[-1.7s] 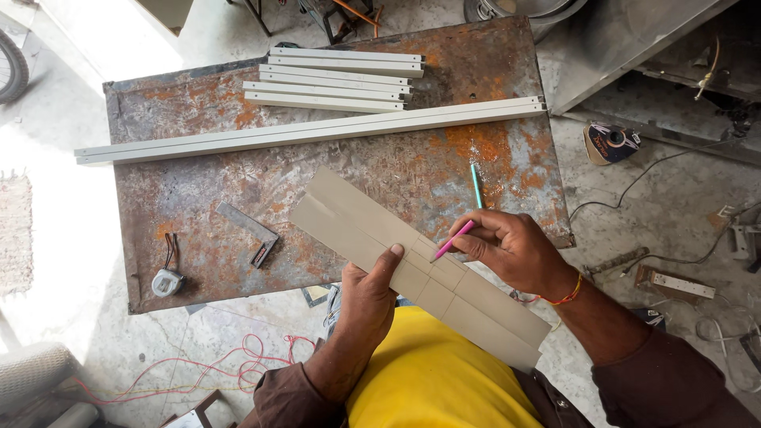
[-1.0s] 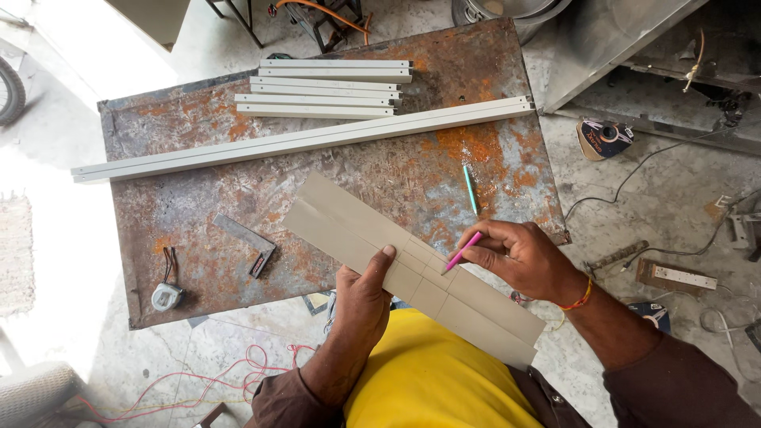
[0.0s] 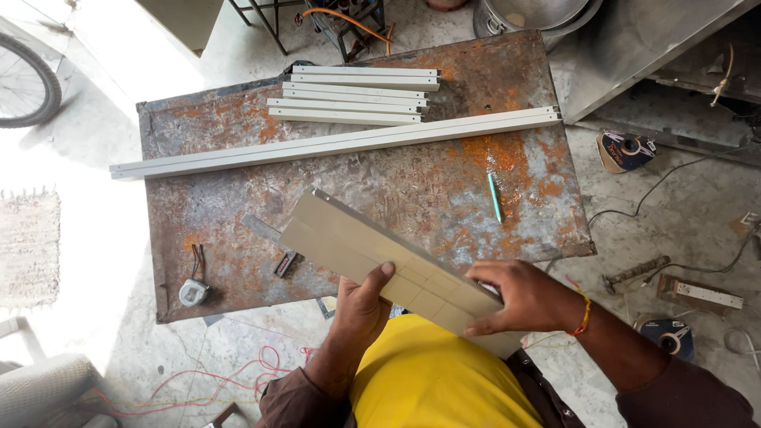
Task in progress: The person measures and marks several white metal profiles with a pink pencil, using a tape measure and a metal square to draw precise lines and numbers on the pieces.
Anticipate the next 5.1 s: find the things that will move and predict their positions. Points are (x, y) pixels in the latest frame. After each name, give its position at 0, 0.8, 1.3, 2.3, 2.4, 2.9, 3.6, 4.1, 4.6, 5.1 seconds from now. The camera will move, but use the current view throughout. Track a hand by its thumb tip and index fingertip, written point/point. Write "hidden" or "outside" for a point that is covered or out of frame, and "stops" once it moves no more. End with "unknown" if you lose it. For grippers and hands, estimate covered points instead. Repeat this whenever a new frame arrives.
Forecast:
pair of wide white metal profiles with pencil lines: (404, 275) (298, 300) (289, 252) (253, 273) (253, 276) (258, 273) (259, 275) (263, 275) (269, 278) (277, 278)
pink pencil: hidden hidden (282, 219) (294, 254) (279, 256) (269, 258) (275, 258) (281, 266) (296, 268) (309, 271)
left hand: (386, 267)/(390, 257) (342, 325)/(339, 294) (274, 235)/(291, 226) (234, 254)/(254, 248) (233, 257)/(253, 249) (238, 255)/(262, 248) (239, 254)/(264, 249) (242, 254)/(265, 248) (249, 252)/(271, 247) (252, 251)/(274, 244)
right hand: (470, 326)/(473, 290) (373, 302)/(372, 294) (262, 225)/(266, 216) (283, 266)/(285, 254) (270, 267)/(275, 254) (259, 267)/(267, 254) (266, 267)/(273, 255) (270, 272)/(278, 261) (286, 277)/(294, 264) (300, 283)/(311, 272)

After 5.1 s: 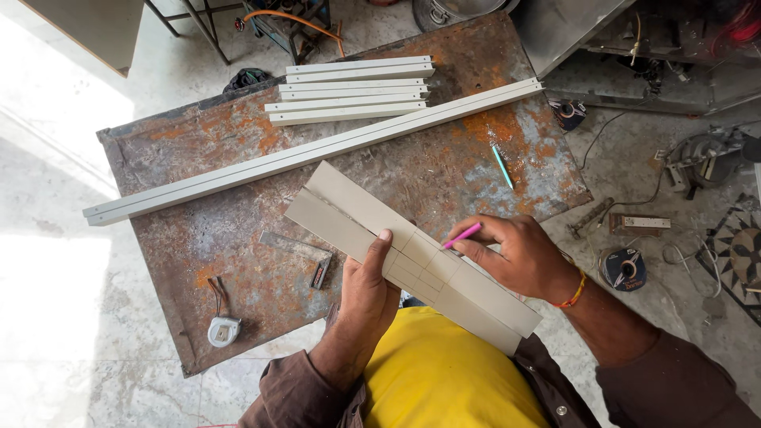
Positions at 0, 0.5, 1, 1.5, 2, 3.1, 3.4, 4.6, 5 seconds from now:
pink pencil: (461, 237) (482, 249) (460, 228) (447, 227) (442, 229) (452, 235) (454, 241) (468, 252) (501, 247)
right hand: (461, 249)/(458, 239) (477, 258)/(472, 249) (458, 235)/(451, 229) (454, 227)/(451, 222) (449, 228)/(444, 224) (454, 233)/(450, 229) (459, 239)/(456, 235) (470, 249)/(466, 246) (481, 256)/(472, 242)

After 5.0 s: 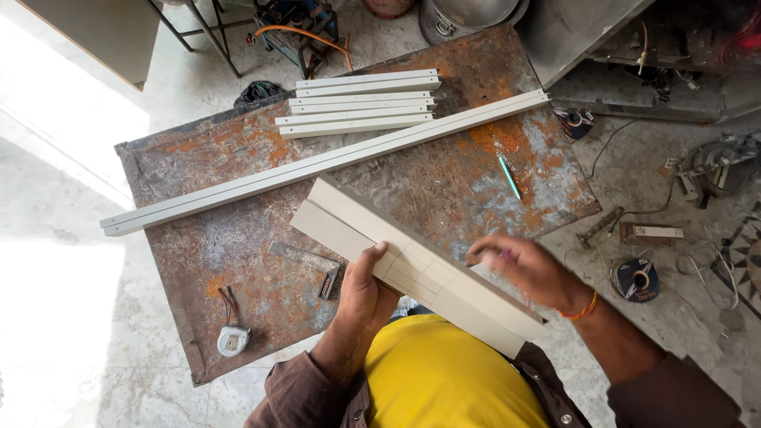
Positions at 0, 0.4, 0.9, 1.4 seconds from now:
pair of wide white metal profiles with pencil lines: (417, 266) (394, 265) (398, 245) (399, 84)
left hand: (378, 249)/(394, 238) (344, 248)/(380, 246) (378, 237)/(377, 238) (377, 316)/(372, 316)
right hand: (486, 263)/(476, 248) (453, 318)/(438, 270) (459, 265)/(450, 237) (448, 100)/(442, 78)

